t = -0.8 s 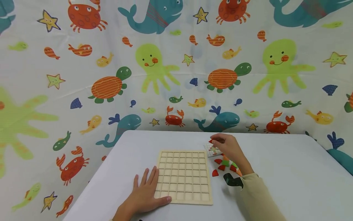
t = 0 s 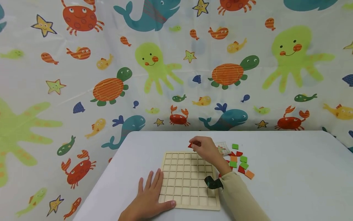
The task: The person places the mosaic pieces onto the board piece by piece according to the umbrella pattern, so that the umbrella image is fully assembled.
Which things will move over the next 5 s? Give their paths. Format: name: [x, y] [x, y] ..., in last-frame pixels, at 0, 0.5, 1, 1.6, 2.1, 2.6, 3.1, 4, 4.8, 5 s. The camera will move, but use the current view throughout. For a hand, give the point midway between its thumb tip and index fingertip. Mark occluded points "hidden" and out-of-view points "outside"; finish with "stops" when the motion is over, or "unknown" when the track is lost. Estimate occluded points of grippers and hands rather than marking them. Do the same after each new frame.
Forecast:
red triangle mosaic piece: [190, 145] [187, 155] [185, 158] stops
red quarter-circle mosaic piece: [239, 153] [239, 153] [239, 153] [239, 153] [239, 153] [239, 153] [239, 153] [238, 152] [198, 144] [186, 149]
right hand: [187, 146] [184, 155] [182, 157] [182, 161] [182, 164] [204, 146] [231, 145] [237, 154] [196, 145] [185, 150]

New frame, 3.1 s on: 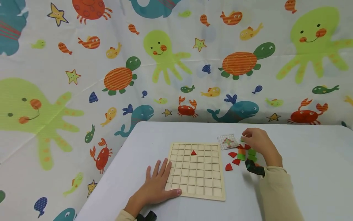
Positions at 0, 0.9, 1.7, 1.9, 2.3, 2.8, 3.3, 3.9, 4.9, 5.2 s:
red quarter-circle mosaic piece: [247, 147] [246, 145] [205, 137] [194, 141] [185, 149] [185, 155] stops
right hand: [240, 139] [245, 148] [204, 138] [193, 142] [184, 150] [185, 156] [185, 155] [183, 158] [184, 159] [189, 151]

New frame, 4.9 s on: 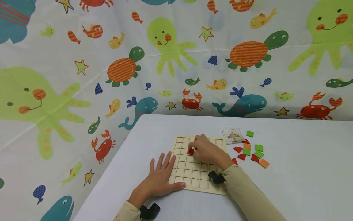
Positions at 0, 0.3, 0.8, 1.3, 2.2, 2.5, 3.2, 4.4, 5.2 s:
green square mosaic piece: [250, 134] [250, 134] hidden hidden hidden [250, 127] [215, 130] [198, 152] [198, 151]
right hand: [188, 154] [194, 146] [221, 129] [244, 132] [251, 137] [247, 128] [213, 130] [196, 151] [196, 148]

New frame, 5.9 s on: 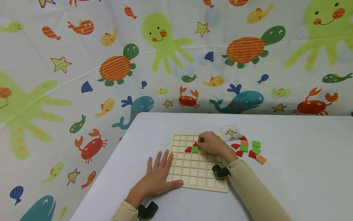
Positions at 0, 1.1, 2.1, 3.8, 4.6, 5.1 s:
red quarter-circle mosaic piece: [243, 138] hidden hidden hidden [229, 127] [214, 131]
right hand: [196, 146] [223, 130] [241, 139] [250, 131] [229, 124] [212, 131]

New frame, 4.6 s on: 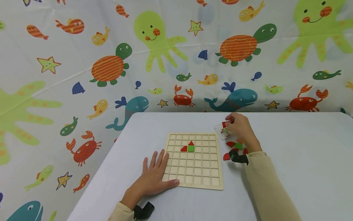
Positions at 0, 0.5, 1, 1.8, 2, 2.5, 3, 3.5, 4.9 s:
red quarter-circle mosaic piece: [224, 125] [210, 130] [204, 138] [198, 148] stops
right hand: [224, 122] [208, 129] [200, 136] [194, 146] [193, 147] [193, 148] [193, 148] [195, 140] [229, 132]

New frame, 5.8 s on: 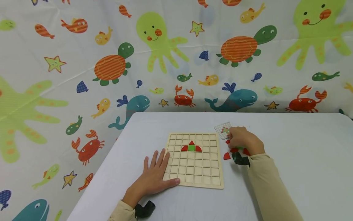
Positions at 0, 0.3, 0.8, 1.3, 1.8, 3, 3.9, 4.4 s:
red quarter-circle mosaic piece: [228, 142] [224, 140] [200, 139] [181, 144] [176, 153] stops
right hand: [228, 145] [220, 140] [198, 138] [179, 144] [172, 152] [176, 154] [189, 139] [214, 132]

